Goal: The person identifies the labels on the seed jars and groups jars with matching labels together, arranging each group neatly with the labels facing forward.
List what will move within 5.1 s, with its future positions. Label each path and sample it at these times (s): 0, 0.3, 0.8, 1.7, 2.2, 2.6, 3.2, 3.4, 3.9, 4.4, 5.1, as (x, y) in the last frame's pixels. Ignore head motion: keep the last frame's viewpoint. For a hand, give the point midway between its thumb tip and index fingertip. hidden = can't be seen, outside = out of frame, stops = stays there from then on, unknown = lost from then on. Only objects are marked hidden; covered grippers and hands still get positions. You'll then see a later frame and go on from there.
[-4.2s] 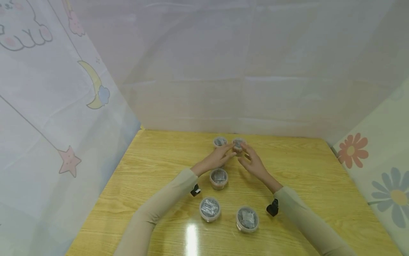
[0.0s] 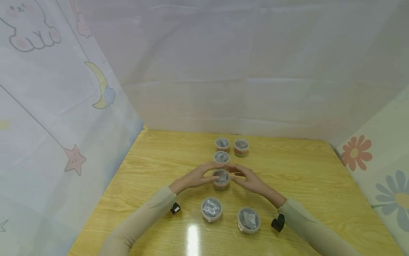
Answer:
left hand: (226, 173) (224, 174) (221, 176) (219, 179) (218, 180) (216, 184) (216, 191) (216, 194) (215, 199) (215, 203) (212, 208)
right hand: (233, 172) (234, 172) (233, 174) (231, 179) (229, 183) (228, 187) (226, 192) (226, 194) (225, 198) (224, 202) (223, 208)

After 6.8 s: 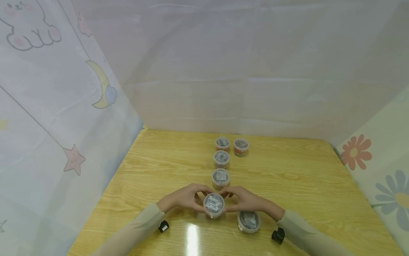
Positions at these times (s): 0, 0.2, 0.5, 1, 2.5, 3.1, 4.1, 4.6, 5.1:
clear seed jar with purple label: (214, 206) (215, 205) (217, 204) (219, 202) (225, 191) (226, 185) (228, 181) (227, 179) (228, 176)
left hand: (216, 205) (217, 205) (219, 204) (221, 201) (227, 189) (229, 183) (229, 178) (228, 176) (228, 172)
right hand: (224, 205) (225, 204) (227, 203) (229, 201) (233, 190) (235, 185) (236, 179) (236, 176) (237, 175)

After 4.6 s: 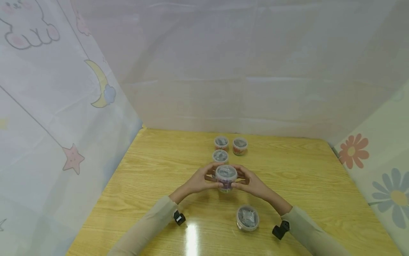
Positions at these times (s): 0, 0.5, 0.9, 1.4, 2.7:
clear seed jar with purple label: (226, 178) (227, 175) (228, 173) (227, 171) (227, 168)

